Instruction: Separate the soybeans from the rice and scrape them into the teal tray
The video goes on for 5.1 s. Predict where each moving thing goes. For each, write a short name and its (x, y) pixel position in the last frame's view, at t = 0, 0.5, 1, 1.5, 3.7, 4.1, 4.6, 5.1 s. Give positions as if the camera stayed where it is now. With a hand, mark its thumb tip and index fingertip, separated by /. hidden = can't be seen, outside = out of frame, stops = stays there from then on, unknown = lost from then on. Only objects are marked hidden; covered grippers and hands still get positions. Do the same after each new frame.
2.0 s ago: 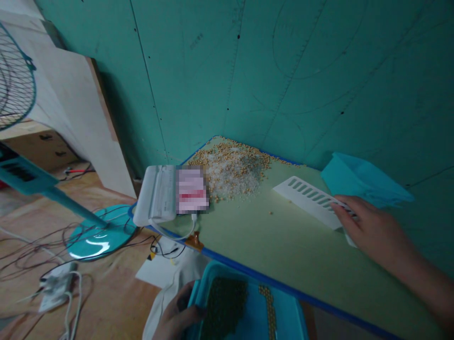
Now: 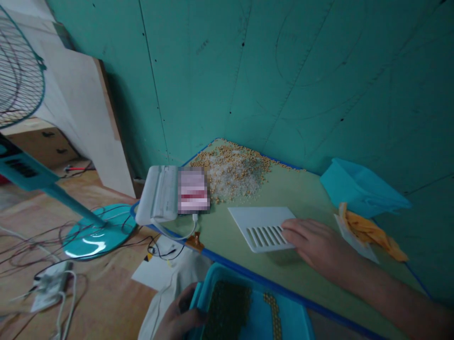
white slotted plastic scraper: (264, 228) (253, 206) (242, 207) (248, 212) hidden (265, 198) (255, 206) (252, 209)
teal tray holding beans: (251, 314) (248, 313) (244, 311) (240, 309) (247, 311) (232, 303) (226, 300) (224, 301)
right hand: (300, 237)/(284, 239) (282, 213)/(275, 212) (274, 210)/(263, 211) (279, 214)/(271, 216) unknown

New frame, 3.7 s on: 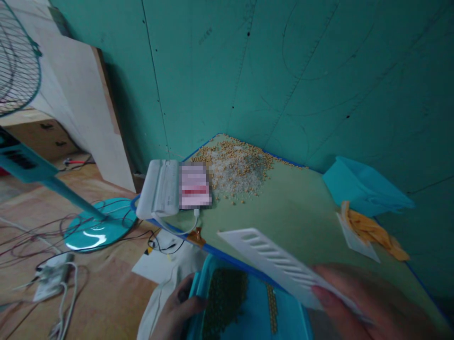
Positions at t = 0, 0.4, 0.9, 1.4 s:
white slotted plastic scraper: hidden (268, 194) (258, 201) (256, 205)
teal tray holding beans: (248, 306) (233, 298) (227, 295) (225, 295)
left hand: (207, 297)/(207, 276) (191, 297)/(190, 279) (184, 292)/(185, 274) (182, 290)/(183, 268)

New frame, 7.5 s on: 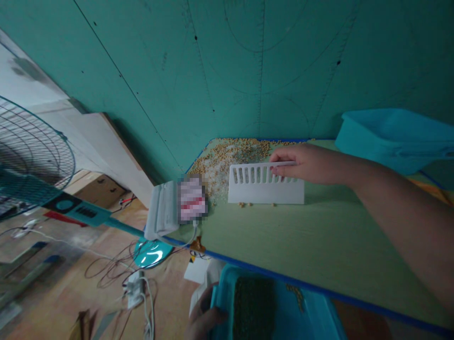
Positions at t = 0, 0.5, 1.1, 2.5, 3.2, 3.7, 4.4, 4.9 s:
white slotted plastic scraper: (266, 184) (266, 191) (265, 200) (294, 192) (266, 217) (258, 234) stops
teal tray holding beans: (274, 308) (272, 306) (276, 305) (265, 304) (270, 303) (259, 303) stops
small bunch of soybeans: (245, 205) (245, 205) (245, 213) (266, 219) (250, 238) (242, 259) stops
left hand: (221, 312)/(220, 288) (220, 306)/(220, 281) (224, 305)/(224, 282) (214, 294)/(215, 272) (222, 290)/(221, 268) (211, 293)/(208, 270) stops
right hand: (269, 172)/(273, 176) (273, 188)/(274, 189) (278, 203)/(281, 205) (297, 177)/(300, 176) (266, 200)/(272, 198) (263, 215)/(269, 212) (263, 218)/(270, 212) (259, 215)/(265, 211)

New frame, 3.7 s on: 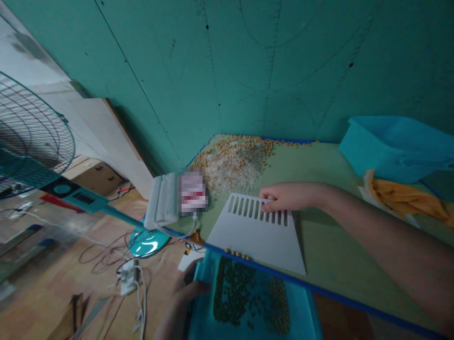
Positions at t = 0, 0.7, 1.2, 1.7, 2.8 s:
white slotted plastic scraper: (258, 230) (256, 233) (256, 231) (256, 231) (267, 215)
right hand: (263, 212)/(270, 209) (263, 215)/(271, 210) (259, 212)/(266, 208) (259, 213)/(266, 208) (272, 198)/(276, 197)

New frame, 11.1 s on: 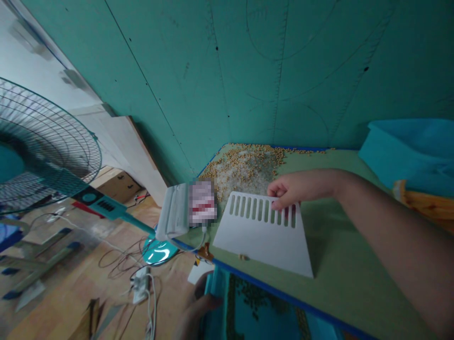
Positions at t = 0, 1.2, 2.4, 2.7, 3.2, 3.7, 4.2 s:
white slotted plastic scraper: (263, 230) (260, 233) (273, 164) (271, 169) (271, 175) (270, 183) (269, 183)
left hand: (216, 299)/(217, 277) (217, 301)/(219, 278) (223, 304)/(220, 285) stops
right hand: (272, 211)/(276, 209) (272, 214)/(275, 208) (289, 153)/(285, 154) (287, 156)/(281, 158) (284, 158)/(279, 162) (281, 164)/(273, 166) (280, 165)/(272, 168)

